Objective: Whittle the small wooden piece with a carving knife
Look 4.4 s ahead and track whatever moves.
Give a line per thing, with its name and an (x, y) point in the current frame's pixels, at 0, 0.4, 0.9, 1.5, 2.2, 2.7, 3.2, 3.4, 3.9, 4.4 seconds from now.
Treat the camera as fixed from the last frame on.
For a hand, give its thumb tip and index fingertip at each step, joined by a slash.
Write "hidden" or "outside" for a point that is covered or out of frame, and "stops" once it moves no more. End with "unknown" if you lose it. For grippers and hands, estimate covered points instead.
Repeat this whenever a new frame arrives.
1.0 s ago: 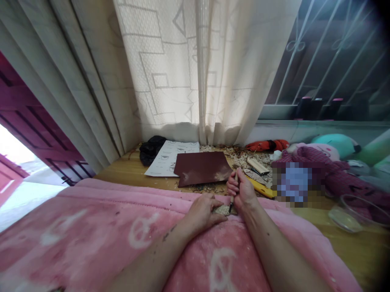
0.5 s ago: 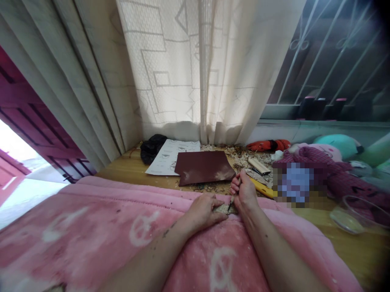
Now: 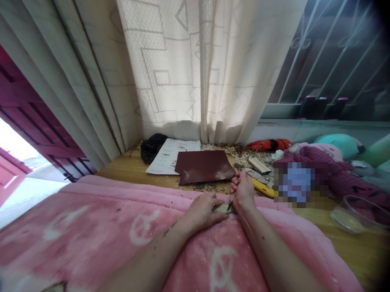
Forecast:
left hand: (229, 217)/(222, 212) (228, 216)/(224, 212) (228, 216)/(224, 212) (228, 217)/(223, 212) (225, 217)/(223, 212) (226, 217)/(222, 212) (223, 211)/(223, 213) stops
right hand: (245, 168)/(239, 176) (241, 169)/(238, 177) (242, 171)/(235, 175) (244, 167)/(237, 175) (234, 168)/(230, 182) (239, 168)/(234, 182) (239, 168)/(236, 180) (243, 168)/(240, 181) (247, 168)/(242, 181) (240, 170)/(234, 184)

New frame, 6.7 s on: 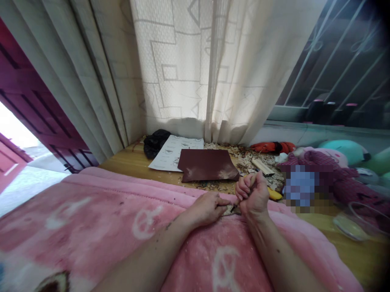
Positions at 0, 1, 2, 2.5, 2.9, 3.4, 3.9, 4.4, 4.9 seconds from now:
carving knife with wooden handle: (244, 196) (245, 196) (235, 196) (235, 197) (240, 198) (233, 197) (240, 197) stops
left hand: (227, 208)/(231, 208) (225, 217)/(223, 214) (230, 212)/(224, 215) (230, 213)/(225, 214) (228, 214)/(222, 213) (229, 212)/(224, 214) (227, 214)/(222, 213) (226, 214)/(226, 210) (228, 214)/(223, 212)
right hand: (259, 172)/(251, 187) (259, 172)/(251, 186) (238, 174)/(236, 192) (240, 173)/(238, 192) (258, 176)/(246, 188) (239, 173)/(235, 190) (258, 175)/(247, 187) (248, 170)/(241, 185) (253, 170)/(245, 183)

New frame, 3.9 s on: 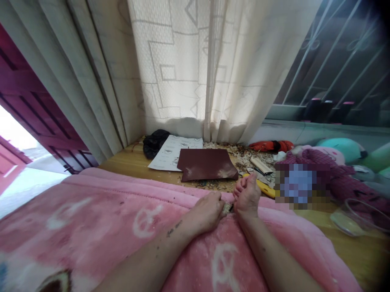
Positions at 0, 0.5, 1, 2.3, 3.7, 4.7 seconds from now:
right hand: (256, 174)/(245, 186) (246, 169)/(239, 184) (251, 168)/(243, 182) (258, 168)/(248, 182) (261, 170)/(249, 183) (251, 173)/(241, 185)

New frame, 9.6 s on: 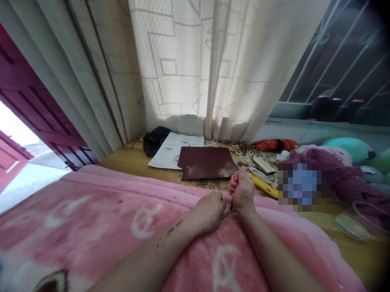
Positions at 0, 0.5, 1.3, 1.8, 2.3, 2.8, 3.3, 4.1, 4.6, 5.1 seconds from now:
carving knife with wooden handle: (234, 195) (236, 195) (231, 195) (235, 193) (232, 193) (238, 194) (242, 194) stops
right hand: (243, 167)/(238, 181) (250, 169)/(242, 182) (238, 167)/(235, 181) (247, 168)/(240, 180) (238, 166)/(235, 178) (242, 168)/(240, 180) (257, 168)/(247, 180) stops

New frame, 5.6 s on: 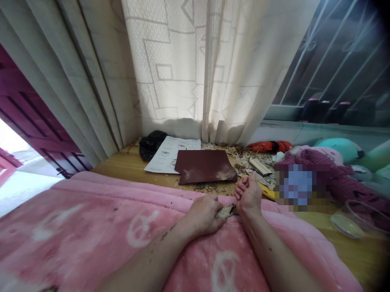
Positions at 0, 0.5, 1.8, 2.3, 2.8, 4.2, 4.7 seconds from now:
right hand: (254, 171)/(246, 182) (255, 171)/(245, 183) (256, 172)/(245, 183) (254, 171)/(243, 183) (253, 171)/(242, 182) (251, 173)/(241, 184) (246, 172)/(238, 184)

